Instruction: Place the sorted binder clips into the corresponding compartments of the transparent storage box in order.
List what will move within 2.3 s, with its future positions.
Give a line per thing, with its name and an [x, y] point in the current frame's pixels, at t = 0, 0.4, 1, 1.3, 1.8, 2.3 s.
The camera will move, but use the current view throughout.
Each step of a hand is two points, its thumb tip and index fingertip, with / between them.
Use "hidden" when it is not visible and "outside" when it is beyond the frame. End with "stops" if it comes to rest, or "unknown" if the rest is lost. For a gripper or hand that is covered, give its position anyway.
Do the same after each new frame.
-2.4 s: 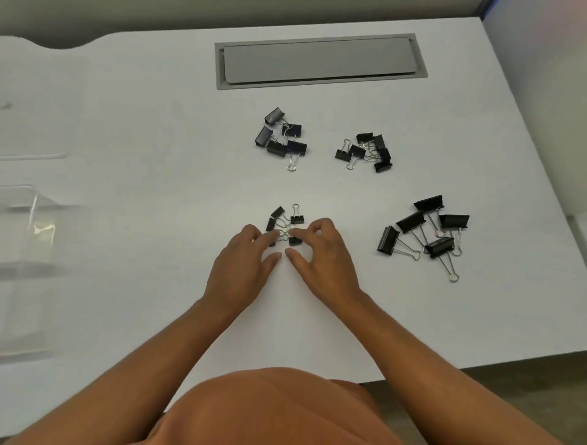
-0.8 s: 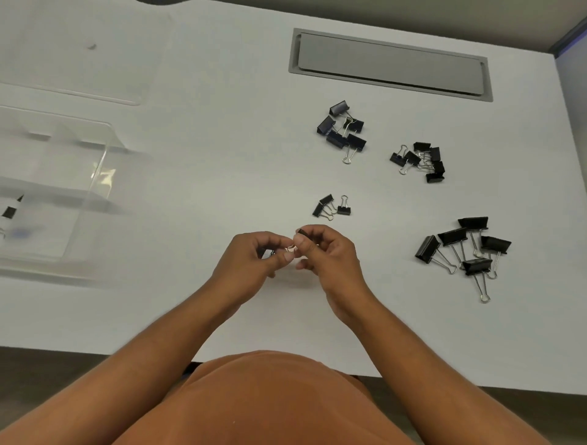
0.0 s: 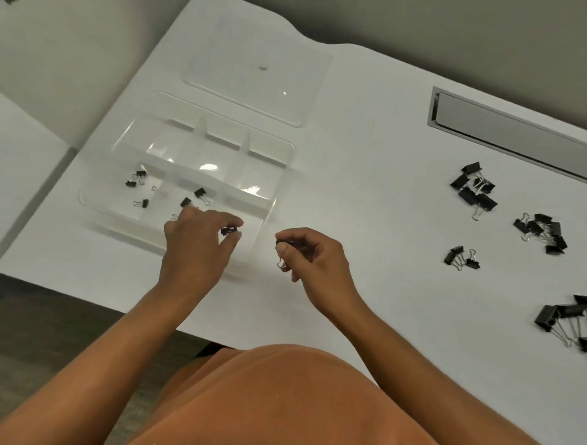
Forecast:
small black binder clip: [283, 252] [239, 223] [232, 246] stops
small black binder clip: [450, 259] [450, 259] [450, 259] [450, 259] [452, 264] [442, 275]
small black binder clip: [472, 262] [472, 262] [472, 262] [472, 262] [488, 270] hidden
left hand: [237, 229]/[241, 223] [204, 226]/[218, 220] [370, 275]/[386, 275] [456, 280]/[447, 257] [461, 270]/[452, 260] [449, 272]/[452, 268]
right hand: [283, 246]/[278, 238] [245, 229]/[231, 218] [402, 281]/[392, 271] [479, 270]/[479, 254] [485, 276]/[488, 258] [456, 268]/[461, 256]

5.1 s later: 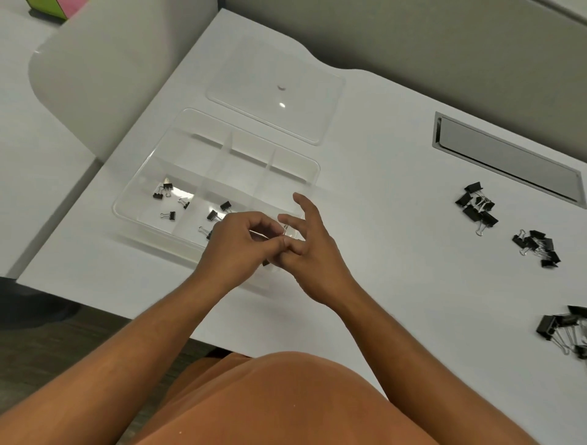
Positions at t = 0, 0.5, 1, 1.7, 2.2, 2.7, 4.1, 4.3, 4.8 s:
medium black binder clip: [518, 241] [518, 241] [518, 241] [518, 241] [518, 241] [521, 249] hidden hidden [388, 273]
medium black binder clip: [530, 243] [530, 243] [530, 243] [530, 243] [530, 243] [530, 243] [507, 273] [480, 266] [384, 243]
medium black binder clip: [553, 256] [553, 256] [553, 256] [553, 256] [553, 256] [548, 261] [552, 326] [547, 323] [435, 267]
medium black binder clip: [548, 263] [548, 263] [548, 263] [548, 263] [548, 263] [553, 272] [560, 338] [557, 336] [448, 277]
left hand: [288, 238]/[282, 233] [280, 226]/[286, 221] [390, 244]/[400, 245] [489, 249]/[496, 247] [523, 255]/[521, 234] [524, 256]/[520, 249] [526, 284]/[508, 272] [530, 270]/[512, 284] [392, 236]/[406, 246]
right hand: [273, 255]/[293, 193] [316, 253]/[324, 217] [421, 256]/[428, 238] [545, 279]/[554, 265] [539, 262]/[564, 252] [549, 274]/[562, 265] [556, 317]/[554, 310] [551, 306]/[546, 306] [439, 258]/[432, 255]

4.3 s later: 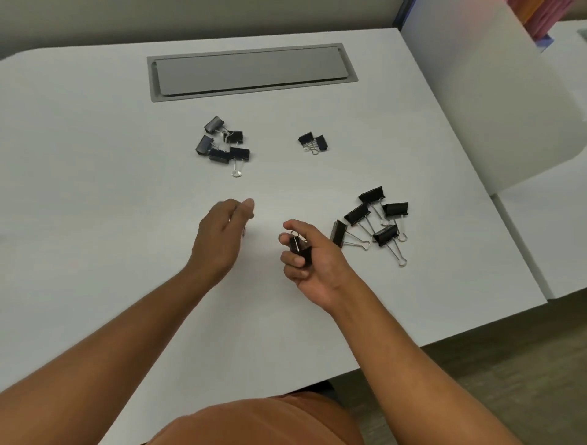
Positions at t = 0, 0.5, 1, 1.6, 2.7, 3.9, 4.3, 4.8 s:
medium black binder clip: [224, 217] [5, 287] outside outside outside outside stops
medium black binder clip: [297, 244] [97, 274] outside outside hidden outside stops
medium black binder clip: [304, 255] [116, 279] outside outside hidden hidden outside outside
left hand: [248, 200]/[250, 222] outside/[24, 279] outside outside outside outside outside [169, 229]/[173, 211]
right hand: [287, 226]/[284, 229] [94, 262]/[76, 266] outside outside outside outside outside [216, 215]/[201, 208]

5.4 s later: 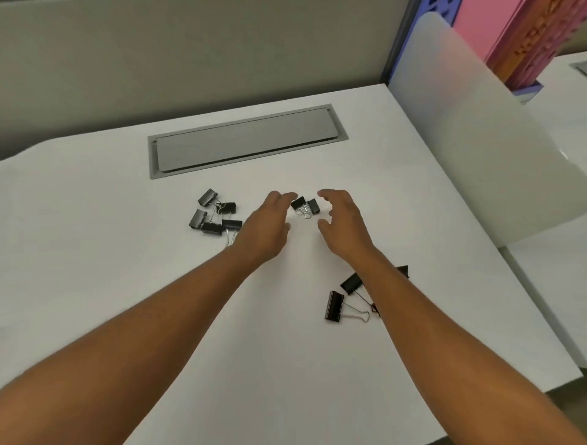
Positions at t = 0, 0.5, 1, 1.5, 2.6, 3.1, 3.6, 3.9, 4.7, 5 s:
medium black binder clip: [298, 203] [292, 209] [267, 250] [161, 314] outside outside outside stops
medium black binder clip: [313, 206] [317, 214] [333, 252] [215, 300] outside outside outside outside stops
left hand: [283, 225]/[292, 196] [295, 216]/[292, 205] [282, 249]/[281, 244] [157, 324]/[154, 313] outside outside outside outside [223, 286]/[227, 270] [224, 239]/[214, 214]
right hand: [324, 222]/[321, 196] [316, 226]/[319, 211] [335, 245]/[323, 254] [194, 310]/[211, 320] outside outside outside outside [264, 302]/[256, 291] [234, 239]/[239, 217]

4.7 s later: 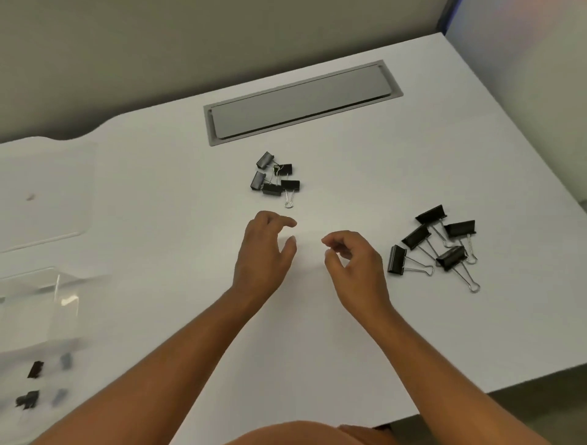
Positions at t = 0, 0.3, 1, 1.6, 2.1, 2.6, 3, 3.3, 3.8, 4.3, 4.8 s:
large black binder clip: [259, 181] [259, 181] [273, 202] [278, 214] [159, 256] outside outside [7, 323] stops
large black binder clip: [272, 189] [272, 189] [271, 212] [218, 271] [104, 300] outside outside stops
large black binder clip: [290, 185] [290, 185] [304, 201] [246, 232] [186, 264] [36, 313] outside outside outside outside outside
left hand: [290, 239]/[293, 224] [285, 198]/[274, 174] [285, 212]/[272, 207] [223, 278]/[208, 263] [61, 314]/[61, 311] outside outside outside outside outside [71, 321]/[74, 311]
right hand: [332, 253]/[323, 242] [295, 196]/[298, 176] [297, 204]/[300, 194] [264, 226]/[282, 202] [134, 270]/[144, 263] outside outside outside outside outside [87, 300]/[76, 291]

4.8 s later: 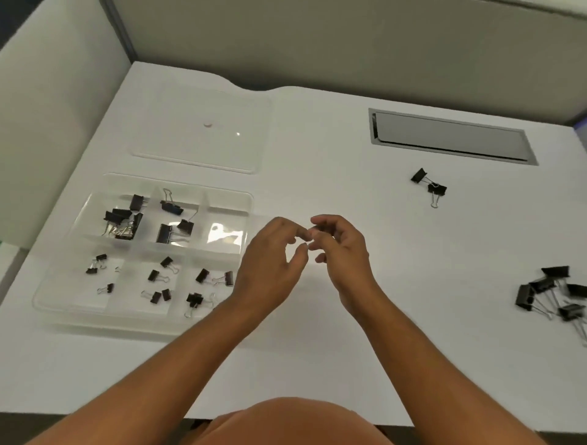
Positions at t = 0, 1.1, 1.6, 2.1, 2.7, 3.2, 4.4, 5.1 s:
large black binder clip: [419, 175] hidden [413, 199] [336, 210] [142, 253] [125, 247] [173, 207] [173, 208]
large black binder clip: [437, 189] [436, 191] [452, 204] [361, 210] [175, 188] [161, 192] hidden [158, 205]
left hand: [302, 245]/[309, 239] [420, 184]/[425, 177] [424, 197]/[422, 195] [333, 196]/[333, 196] [138, 236]/[133, 235] [122, 234]/[117, 227] [164, 188]/[165, 188] [255, 233]/[272, 224]
right hand: [317, 233]/[312, 223] [429, 195]/[441, 190] [444, 205]/[447, 201] [370, 212]/[354, 209] [161, 187]/[172, 188] [166, 189]/[171, 192] [193, 212]/[183, 202] [307, 233]/[296, 225]

